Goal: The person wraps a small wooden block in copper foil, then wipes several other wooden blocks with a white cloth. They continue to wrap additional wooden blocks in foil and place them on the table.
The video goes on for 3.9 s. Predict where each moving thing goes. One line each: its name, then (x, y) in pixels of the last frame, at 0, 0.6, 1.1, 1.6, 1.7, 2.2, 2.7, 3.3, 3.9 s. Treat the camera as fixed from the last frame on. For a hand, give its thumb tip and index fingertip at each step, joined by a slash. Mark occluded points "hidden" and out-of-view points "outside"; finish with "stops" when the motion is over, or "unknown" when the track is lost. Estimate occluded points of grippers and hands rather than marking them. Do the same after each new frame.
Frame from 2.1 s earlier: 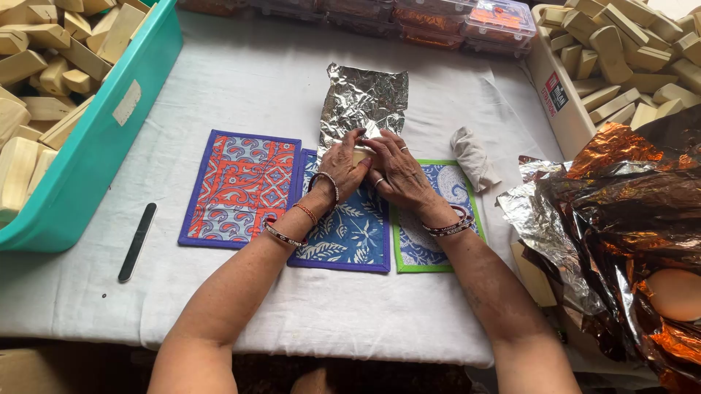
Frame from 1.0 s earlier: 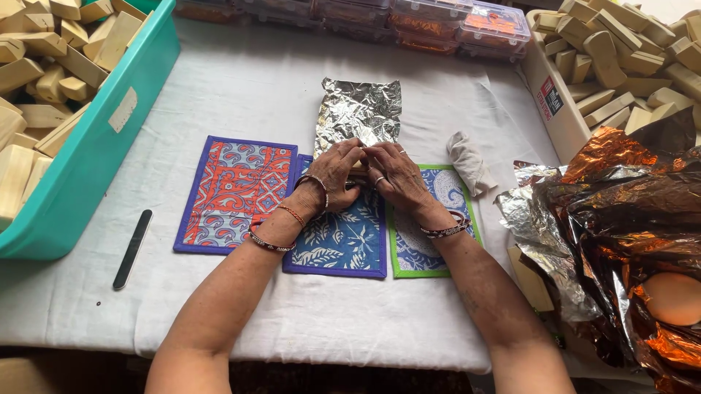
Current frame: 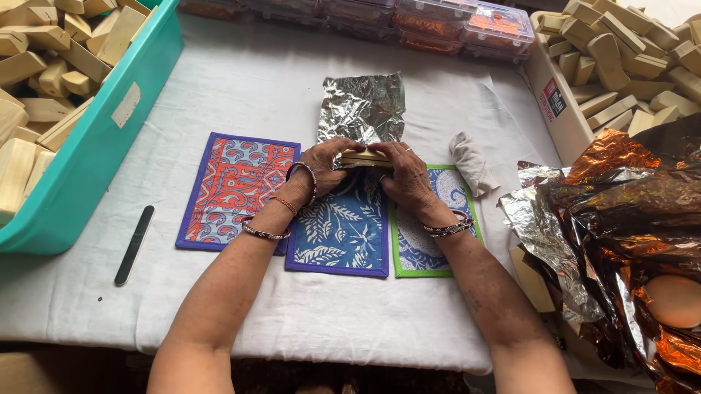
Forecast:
copper and silver foil sheet: (363, 114) (362, 125) (360, 124) (362, 132) stops
left hand: (352, 170)/(362, 148) (358, 150)/(354, 137) (370, 176)/(369, 150) (361, 178)/(367, 149) (360, 178)/(367, 148) (360, 179)/(367, 149) (360, 178)/(366, 147) (358, 173)/(363, 147) (352, 170)/(356, 148)
right hand: (383, 173)/(370, 147) (376, 162)/(373, 150) (385, 150)/(380, 148) (403, 145)/(404, 145) (411, 146)/(413, 138) (406, 148)/(410, 152) (413, 151)/(416, 156) (377, 179)/(373, 152) (381, 171)/(371, 147)

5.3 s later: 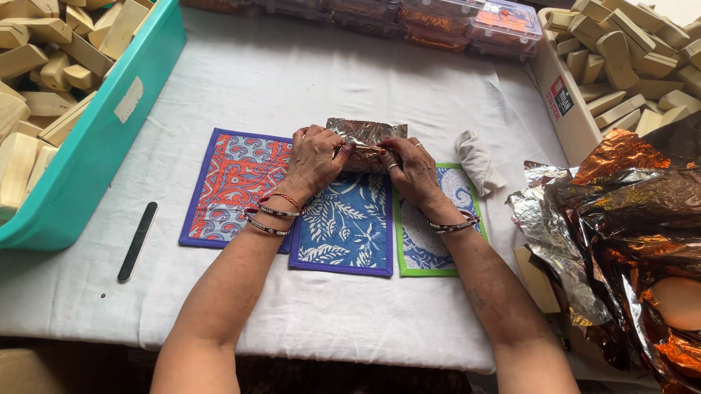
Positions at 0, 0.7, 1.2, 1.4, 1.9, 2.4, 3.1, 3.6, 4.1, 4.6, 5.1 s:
copper and silver foil sheet: (367, 143) (366, 147) (360, 154) (361, 155) (361, 154) (366, 154) (365, 151) (361, 156) (366, 153) (373, 148) (366, 143)
left hand: (351, 148)/(342, 147) (354, 172)/(354, 142) (356, 171)/(349, 149) (356, 168)/(349, 150) (360, 159)/(357, 143) (362, 173)/(362, 142) (354, 169)/(355, 134) (358, 161)/(350, 149) (358, 155)/(352, 137) (365, 161)/(364, 134) (353, 147)/(350, 130)
right hand: (382, 154)/(382, 144) (373, 173)/(378, 148) (376, 167)/(375, 148) (376, 164)/(375, 148) (380, 152)/(377, 151) (384, 152)/(381, 144) (377, 171)/(378, 139) (375, 162)/(379, 147) (384, 164)/(381, 141) (397, 145)/(394, 131) (383, 166)/(384, 133)

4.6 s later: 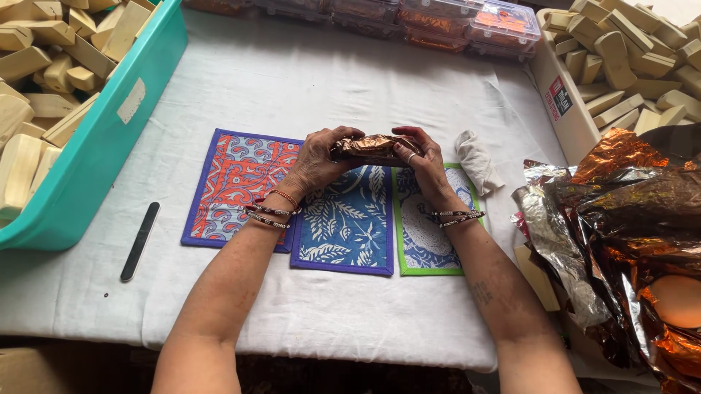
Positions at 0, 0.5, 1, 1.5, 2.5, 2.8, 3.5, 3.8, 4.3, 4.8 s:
copper and silver foil sheet: (372, 149) (364, 143) (366, 119) (354, 137) (348, 137) (350, 141) (359, 134) (361, 135) (364, 125) (352, 135)
left hand: (364, 162)/(363, 135) (352, 148)/(349, 131) (366, 146)/(354, 113) (350, 132)/(357, 120) (366, 145)/(368, 134) (335, 121)/(337, 117) (334, 119)/(330, 113) (332, 122)/(332, 121) (325, 114)/(321, 101) (361, 144)/(360, 132)
right hand: (396, 146)/(392, 132) (382, 167)/(382, 133) (398, 141)/(393, 126) (389, 145)/(372, 143) (388, 144)/(369, 146) (385, 145)/(370, 148) (396, 138)/(378, 143) (395, 138)/(378, 144) (405, 134)/(383, 140) (392, 144)/(375, 146)

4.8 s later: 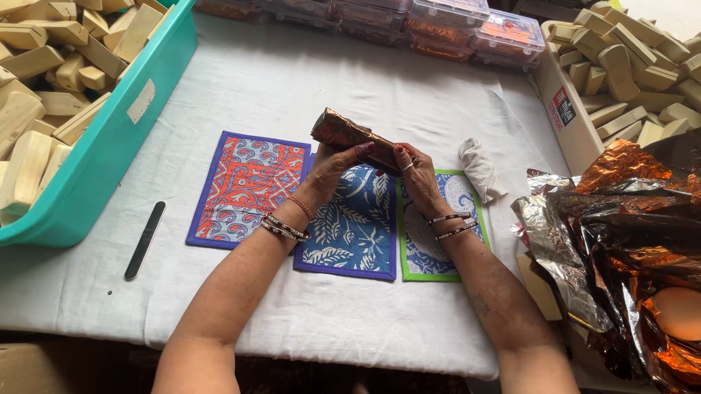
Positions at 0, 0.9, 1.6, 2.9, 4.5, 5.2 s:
copper and silver foil sheet: (359, 140) (389, 110) (530, 108) (532, 133) stops
white cloth: (481, 169) (481, 169) (481, 169) (470, 163) (363, 168) (365, 168)
left hand: (367, 148)/(367, 137) (384, 177)/(378, 152) (381, 187)/(380, 177) (382, 185)/(382, 176) (364, 186)/(367, 164) (266, 92)/(255, 75)
right hand: (399, 149)/(382, 151) (417, 136)/(417, 129) (542, 119)/(544, 134) (474, 121)/(480, 130) (369, 186)/(367, 154) (373, 181)/(372, 158)

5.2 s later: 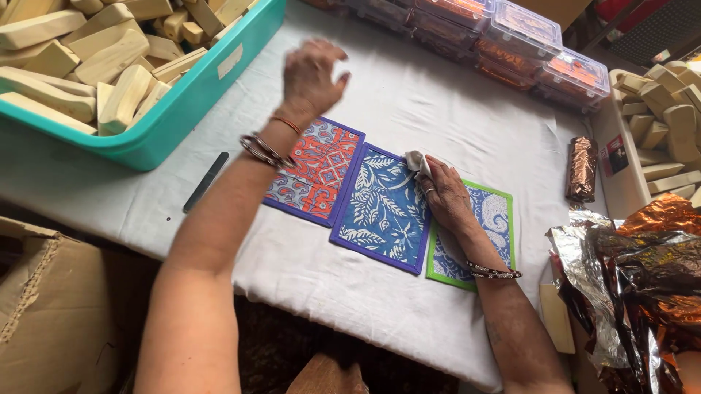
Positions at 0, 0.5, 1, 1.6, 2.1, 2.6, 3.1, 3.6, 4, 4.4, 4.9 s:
white cloth: (419, 163) (415, 163) (414, 162) (414, 162) (416, 161) (418, 162) (423, 160) (429, 155) (435, 157) (437, 159) (451, 158)
pale wooden block: hidden hidden hidden hidden hidden hidden (114, 10) (216, 42) (316, 74) (383, 134) (416, 155)
pale wooden block: hidden (124, 43) (134, 41) (105, 7) (121, 25) (140, 32) (140, 38) (206, 63) (275, 90) (299, 73) (299, 73)
left hand: (345, 76)/(340, 58) (134, 65)/(97, 38) (149, 59)/(117, 34) (116, 16)/outside (121, 47)/(109, 23) (136, 50)/(126, 26) (137, 50)/(110, 23) unknown
right hand: (422, 179)/(425, 157) (422, 181)/(426, 160) (422, 182)/(427, 161) (422, 181)/(427, 161) (423, 180)/(428, 160) (421, 181)/(426, 162) (423, 183)/(427, 164) (423, 177)/(427, 159) (425, 176)/(429, 158) (427, 178)/(431, 159) (436, 175)/(440, 159)

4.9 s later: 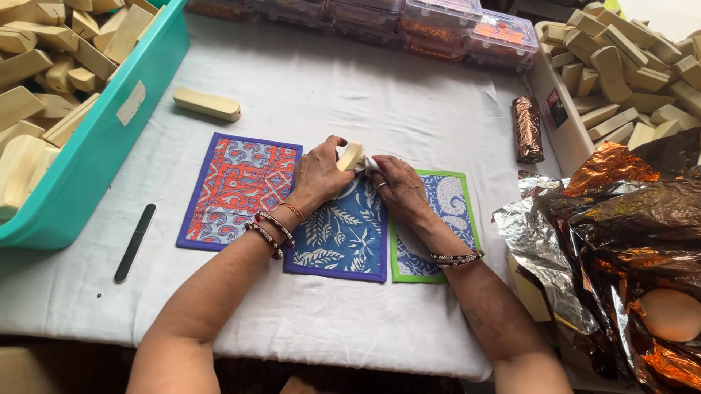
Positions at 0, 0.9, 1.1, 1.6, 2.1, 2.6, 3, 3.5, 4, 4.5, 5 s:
white cloth: (369, 164) (384, 143) (419, 119) (362, 153) (347, 149) (401, 137) (348, 150) (423, 140) (394, 143) (356, 152) (413, 132)
pale wooden block: (348, 159) (369, 170) (376, 176) (360, 175) (377, 168) (381, 160) (390, 159) (384, 168) (380, 170) (367, 176) (378, 172)
left hand: (352, 171)/(344, 143) (372, 185)/(359, 161) (373, 194)/(367, 167) (365, 177)/(352, 155) (367, 172)/(360, 169) (370, 173)/(372, 154) (364, 191)/(361, 167) (373, 188)/(362, 166) (372, 183)/(360, 169) (370, 193)/(361, 168) (372, 196)/(358, 167)
right hand: (373, 175)/(373, 157) (394, 155)/(396, 149) (404, 148)/(414, 133) (372, 172)/(367, 152) (370, 173)/(368, 147) (405, 159)/(402, 140) (363, 172)/(360, 148) (419, 146)/(419, 137) (405, 150)/(404, 146) (374, 166)/(372, 153) (411, 145)/(412, 136)

